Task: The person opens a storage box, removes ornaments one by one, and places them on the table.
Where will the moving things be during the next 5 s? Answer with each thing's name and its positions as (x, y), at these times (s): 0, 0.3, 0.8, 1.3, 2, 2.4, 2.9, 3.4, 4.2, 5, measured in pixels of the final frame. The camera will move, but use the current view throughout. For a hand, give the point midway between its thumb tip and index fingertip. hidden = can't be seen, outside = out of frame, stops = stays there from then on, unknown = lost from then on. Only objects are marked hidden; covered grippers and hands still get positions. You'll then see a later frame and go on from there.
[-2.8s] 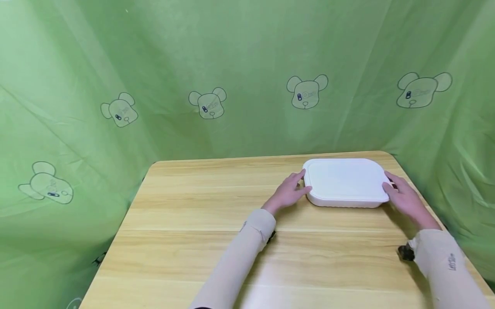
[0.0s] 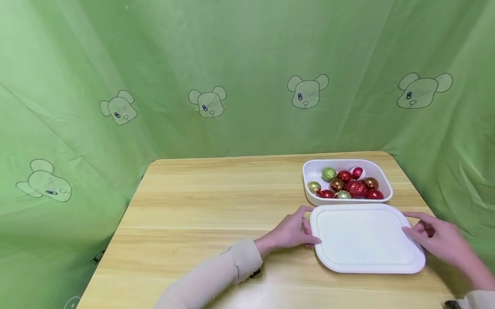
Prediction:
left hand: (327, 223) (324, 225) (323, 227) (322, 228) (316, 203) (322, 180) (327, 180) (328, 182) (331, 183) (331, 178)
right hand: (412, 220) (405, 222) (401, 223) (400, 225) (408, 202) (400, 181) (393, 178) (392, 178) unknown

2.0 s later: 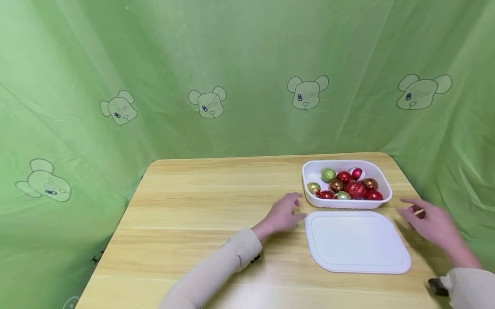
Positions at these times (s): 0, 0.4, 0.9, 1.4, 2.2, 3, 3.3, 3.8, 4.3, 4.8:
shiny gold ball ornament: (313, 188) (313, 188) (313, 188) (315, 188) (316, 185) (315, 182) (314, 179) (309, 175) (299, 172) (287, 173)
left hand: (316, 204) (322, 181) (326, 181) (327, 183) (331, 184) (330, 179) (330, 177) (325, 173) (315, 169) (304, 170)
right hand: (408, 203) (400, 182) (392, 179) (391, 179) unknown

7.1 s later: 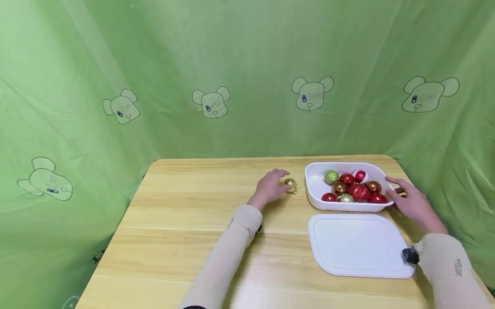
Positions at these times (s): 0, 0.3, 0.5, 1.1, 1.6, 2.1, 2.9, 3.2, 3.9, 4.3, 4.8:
shiny red ball ornament: (329, 198) (329, 198) (329, 198) (329, 198) (329, 198) (330, 197) (330, 195) (330, 192) (325, 189) (320, 185) (308, 180)
left hand: (302, 179) (315, 177) (328, 180) (340, 189) (344, 194) (347, 197) (346, 194) (346, 191) (342, 188) (335, 185) (322, 180)

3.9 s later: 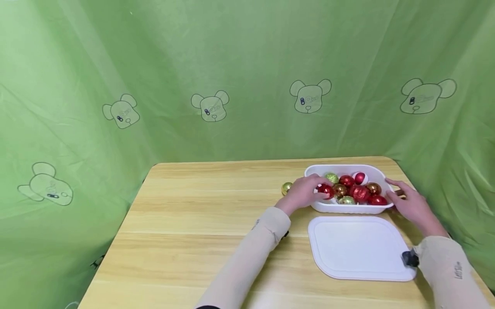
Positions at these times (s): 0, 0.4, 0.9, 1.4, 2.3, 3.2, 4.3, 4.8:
shiny red ball ornament: (325, 191) (320, 187) (307, 182) (289, 179) (271, 184) (270, 191) stops
left hand: (341, 190) (335, 187) (322, 182) (304, 178) (286, 183) (285, 189) (290, 186) (311, 182)

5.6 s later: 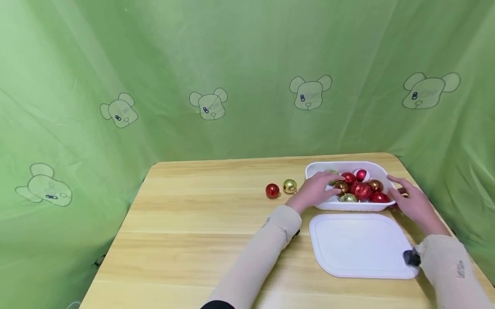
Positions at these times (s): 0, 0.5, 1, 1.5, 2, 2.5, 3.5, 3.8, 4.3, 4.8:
shiny bronze ball ornament: (341, 188) (341, 188) (341, 189) (335, 192) (334, 192) (334, 189) (326, 183) (319, 182) (301, 178) (281, 179)
left hand: (353, 183) (354, 183) (356, 187) (351, 189) (351, 190) (351, 187) (344, 182) (336, 181) (318, 179) (299, 179)

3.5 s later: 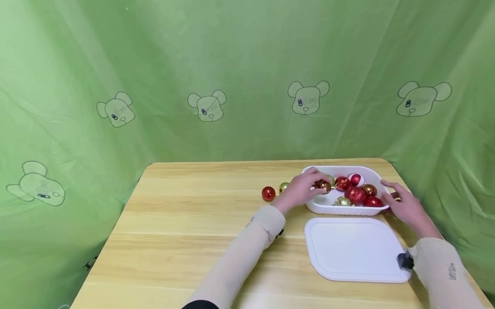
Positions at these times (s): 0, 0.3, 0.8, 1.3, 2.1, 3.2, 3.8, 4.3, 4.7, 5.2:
shiny bronze ball ornament: (323, 186) (316, 185) (298, 181) (278, 182) (254, 184) (249, 191) (250, 192) (256, 195) stops
left hand: (339, 185) (332, 185) (314, 182) (295, 182) (271, 183) (266, 190) (267, 189) (266, 186) (274, 182) (309, 184)

